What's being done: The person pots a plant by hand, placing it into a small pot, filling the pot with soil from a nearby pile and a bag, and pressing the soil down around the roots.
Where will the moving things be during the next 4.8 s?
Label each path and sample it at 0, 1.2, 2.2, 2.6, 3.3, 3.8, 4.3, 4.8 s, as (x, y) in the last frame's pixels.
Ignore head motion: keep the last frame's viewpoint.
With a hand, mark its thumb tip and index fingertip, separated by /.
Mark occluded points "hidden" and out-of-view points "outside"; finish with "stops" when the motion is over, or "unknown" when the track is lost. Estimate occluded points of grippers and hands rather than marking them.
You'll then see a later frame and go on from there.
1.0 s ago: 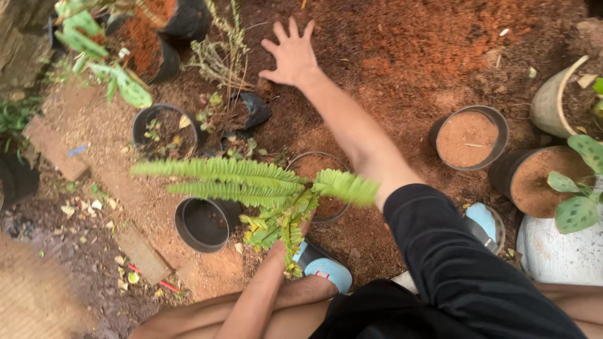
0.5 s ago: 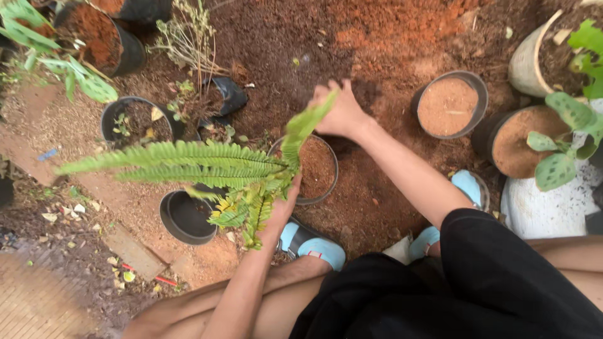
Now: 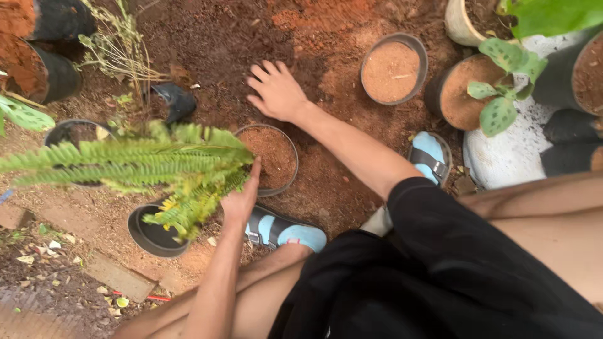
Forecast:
green fern plant: (200, 177) (230, 160) (237, 159) (236, 161) (238, 160) (241, 162) (236, 162) (235, 163)
left hand: (259, 162)/(244, 156) (273, 167)/(249, 158) (276, 168)/(260, 158) (277, 168)/(259, 159) (275, 169)/(260, 160) (277, 170)/(266, 162) (277, 171)/(262, 160) (276, 170)/(260, 161)
right hand: (249, 98)/(251, 79) (348, 110)/(346, 93) (328, 160)/(329, 124) (333, 131)/(335, 104) (383, 90)/(383, 90) (338, 151)/(343, 125) (309, 137)/(310, 114) (331, 148)/(334, 121)

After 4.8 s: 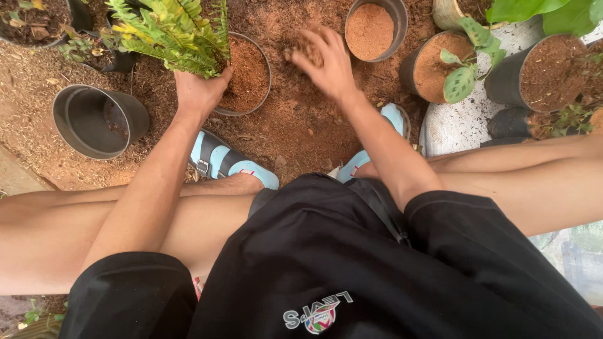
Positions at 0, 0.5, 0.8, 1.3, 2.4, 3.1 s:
green fern plant: (184, 42) (183, 40) (185, 45) (184, 46) (179, 42) (165, 28)
right hand: (292, 66)/(301, 40) (325, 62)/(311, 35) (346, 20)/(361, 16) (298, 25)/(295, 22) (304, 73)/(294, 38) (282, 70)/(270, 53)

